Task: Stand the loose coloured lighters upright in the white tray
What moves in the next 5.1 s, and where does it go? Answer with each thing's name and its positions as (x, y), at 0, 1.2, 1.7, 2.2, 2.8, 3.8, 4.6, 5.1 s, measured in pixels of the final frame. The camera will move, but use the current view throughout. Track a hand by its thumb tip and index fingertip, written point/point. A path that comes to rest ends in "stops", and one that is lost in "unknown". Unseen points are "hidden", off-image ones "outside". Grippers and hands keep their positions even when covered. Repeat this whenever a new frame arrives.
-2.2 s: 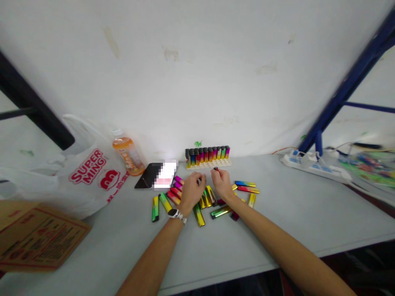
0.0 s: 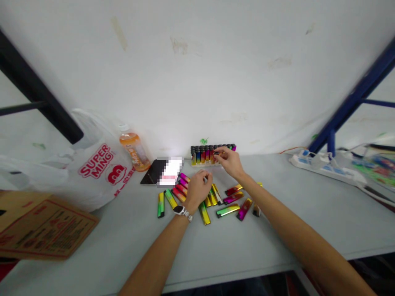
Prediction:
red and gold lighter: (217, 156) (208, 157) stops
red and gold lighter: (234, 190) (234, 190) (234, 190) (226, 177) (228, 161) (231, 170) stops
right hand: (215, 156)/(214, 152) (212, 159)/(207, 150) (237, 186)/(229, 184) (227, 182)/(228, 180) (222, 161)/(223, 163) (224, 169)/(227, 178) (225, 168)/(227, 178) (225, 165)/(224, 172)

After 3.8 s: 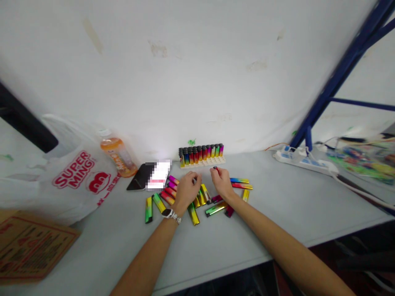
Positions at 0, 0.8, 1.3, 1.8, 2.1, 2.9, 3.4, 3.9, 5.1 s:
red and gold lighter: (216, 169) (217, 168) (215, 167) (214, 158) (210, 153) (209, 153) (205, 154) stops
red and gold lighter: (243, 186) (243, 186) (243, 186) (243, 186) (243, 186) (243, 186) (228, 178) (217, 173) (209, 174)
magenta and gold lighter: (217, 198) (217, 198) (217, 198) (217, 198) (217, 198) (217, 198) (224, 194) (218, 185) (216, 186)
magenta and gold lighter: (230, 211) (230, 211) (230, 211) (230, 211) (230, 211) (230, 211) (233, 206) (225, 205) (225, 205)
gold metallic lighter: (246, 196) (246, 196) (246, 196) (246, 196) (246, 196) (246, 196) (250, 202) (227, 186) hidden
green and gold lighter: (193, 214) (193, 214) (193, 214) (193, 214) (193, 214) (193, 214) (195, 217) (197, 207) (197, 208)
left hand: (200, 175)/(199, 183) (200, 175)/(199, 184) (200, 175)/(198, 184) (201, 175)/(199, 184) (200, 175)/(198, 185) (201, 176)/(199, 185) (208, 179)/(206, 185) (208, 173)/(206, 178) (207, 176)/(205, 182)
right hand: (211, 169)/(214, 178) (212, 168)/(214, 178) (211, 165)/(211, 172) (212, 156)/(211, 154) (211, 153)/(209, 150) (212, 158)/(211, 146) (229, 175)/(228, 171) (218, 164)/(213, 163) unknown

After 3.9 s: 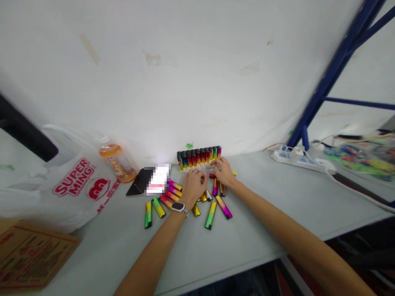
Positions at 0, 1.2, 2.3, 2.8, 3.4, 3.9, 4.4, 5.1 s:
blue and gold lighter: hidden hidden (214, 176) (215, 175) (214, 172) (211, 154) stops
left hand: (206, 176)/(205, 180) (205, 179)/(204, 184) (205, 179)/(204, 185) (205, 179)/(204, 186) (205, 180)/(204, 186) (204, 180)/(204, 186) (204, 180)/(204, 186) (197, 176)/(199, 182)

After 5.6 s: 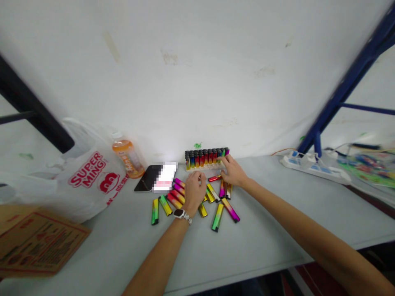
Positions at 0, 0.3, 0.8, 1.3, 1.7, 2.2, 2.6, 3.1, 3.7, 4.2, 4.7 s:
red and gold lighter: (215, 178) (215, 178) (215, 168) (221, 165) (225, 168) (225, 169) (225, 168) (225, 168) (219, 167) (210, 160) (206, 160)
left hand: (202, 174)/(205, 180) (203, 174)/(206, 180) (205, 176)/(205, 182) (207, 176)/(207, 183) stops
right hand: (222, 171)/(217, 159) (218, 181)/(215, 177) (214, 170)/(216, 171) (216, 163)/(217, 172) (218, 166)/(222, 177) (220, 168)/(222, 176) (219, 167)/(221, 176) (220, 168)/(221, 175) (214, 168)/(215, 167) (208, 160)/(206, 159) (208, 157)/(206, 157)

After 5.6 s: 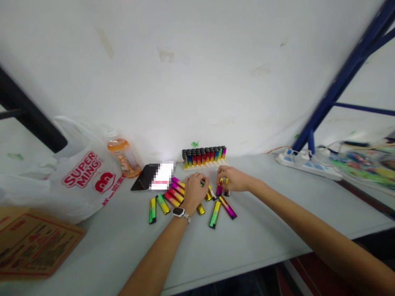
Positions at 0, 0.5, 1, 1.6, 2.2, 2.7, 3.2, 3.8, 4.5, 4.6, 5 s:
magenta and gold lighter: (220, 187) (217, 175) (219, 164) (221, 171) (224, 171) (222, 171) (222, 168) (214, 156) (209, 157) stops
right hand: (224, 185)/(218, 186) (218, 180)/(218, 177) (219, 155)/(211, 163) (219, 164)/(218, 173) (221, 162)/(219, 176) (221, 164)/(219, 175) (217, 162)/(214, 165) (211, 151)/(211, 153) (209, 157)/(206, 154) (209, 156)/(206, 155) (210, 159)/(207, 151)

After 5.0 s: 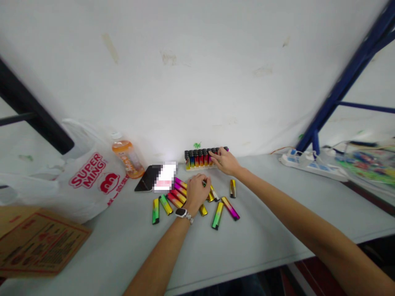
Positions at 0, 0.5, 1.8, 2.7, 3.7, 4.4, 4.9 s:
gold metallic lighter: (233, 188) (235, 188) (224, 168) (224, 170) (223, 169) (219, 159) (215, 158)
right hand: (212, 160)/(209, 152) (242, 190)/(228, 187) (218, 166)/(221, 178) (218, 169)/(221, 180) (218, 167)/(218, 177) (218, 160)/(216, 156) (216, 157)/(214, 155)

